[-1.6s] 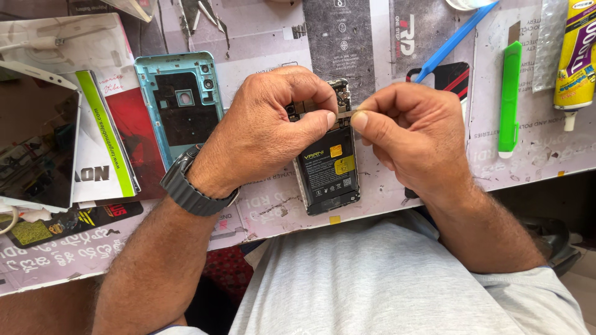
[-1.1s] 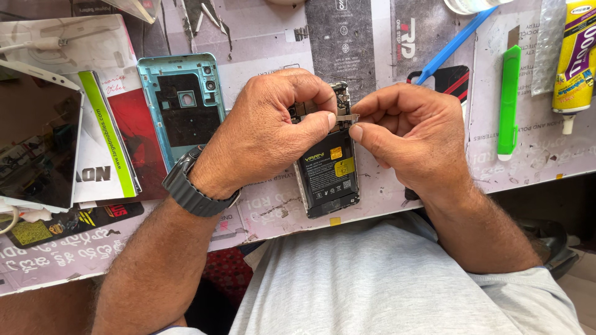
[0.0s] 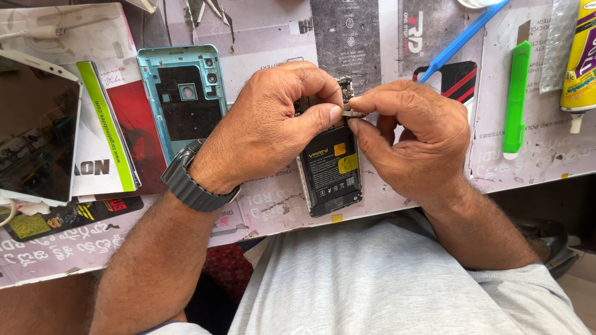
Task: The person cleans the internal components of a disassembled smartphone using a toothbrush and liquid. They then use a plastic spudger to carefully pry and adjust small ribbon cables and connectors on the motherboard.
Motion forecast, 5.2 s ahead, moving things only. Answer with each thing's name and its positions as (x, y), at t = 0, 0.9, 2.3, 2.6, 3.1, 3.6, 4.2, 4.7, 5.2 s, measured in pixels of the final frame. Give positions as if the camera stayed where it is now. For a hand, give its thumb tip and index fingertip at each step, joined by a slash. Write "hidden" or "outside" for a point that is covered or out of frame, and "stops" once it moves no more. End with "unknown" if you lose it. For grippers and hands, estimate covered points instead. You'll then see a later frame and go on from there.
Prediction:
small silver metal bracket: (352, 114) (351, 113) (352, 109) (351, 109) (349, 118) (349, 132) (347, 132) (350, 136) (347, 128)
left hand: (337, 113)/(338, 110) (337, 112)/(339, 108) (337, 103)/(337, 107) (337, 103)/(339, 107) (330, 119)/(332, 117) (319, 116)/(342, 50) (317, 116)/(339, 66) stops
right hand: (352, 118)/(359, 105) (350, 121)/(359, 107) (353, 119)/(369, 96) (354, 112)/(365, 100) (356, 120)/(365, 112) (368, 139)/(368, 128) (364, 136)/(362, 122) (368, 139)/(364, 128) (367, 131)/(372, 121)

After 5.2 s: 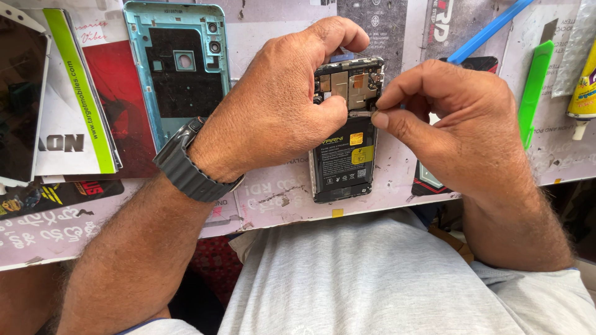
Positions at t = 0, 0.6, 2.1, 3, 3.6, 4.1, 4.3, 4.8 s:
opened smartphone with exposed battery and motherboard: (345, 131) (344, 131) (349, 118) (347, 108) stops
small silver metal bracket: (359, 114) (363, 113) hidden (368, 95) stops
left hand: (335, 97)/(361, 43) (351, 102)/(364, 45) (353, 89)/(347, 90) (351, 103)/(344, 99) (345, 99)/(338, 100) stops
right hand: (378, 118)/(385, 107) (374, 116)/(396, 97) (378, 135)/(411, 72) (356, 135)/(356, 96) (353, 135)/(354, 95) stops

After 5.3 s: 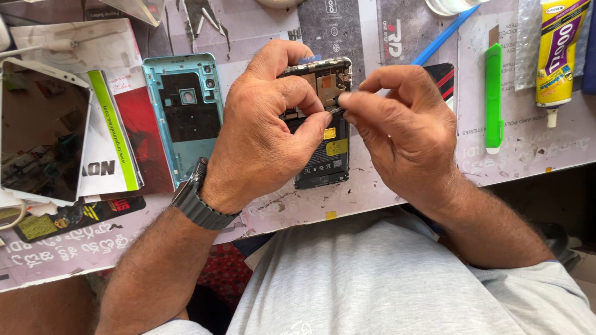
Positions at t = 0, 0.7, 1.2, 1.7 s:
opened smartphone with exposed battery and motherboard: (319, 125) (325, 125) (328, 123) (334, 114)
left hand: (326, 118)/(316, 118) (321, 116)/(319, 27) (328, 120)/(329, 60) (336, 122)/(353, 81)
right hand: (343, 115)/(348, 98) (347, 105)/(355, 100) (351, 96)/(357, 93) (359, 99)/(363, 98)

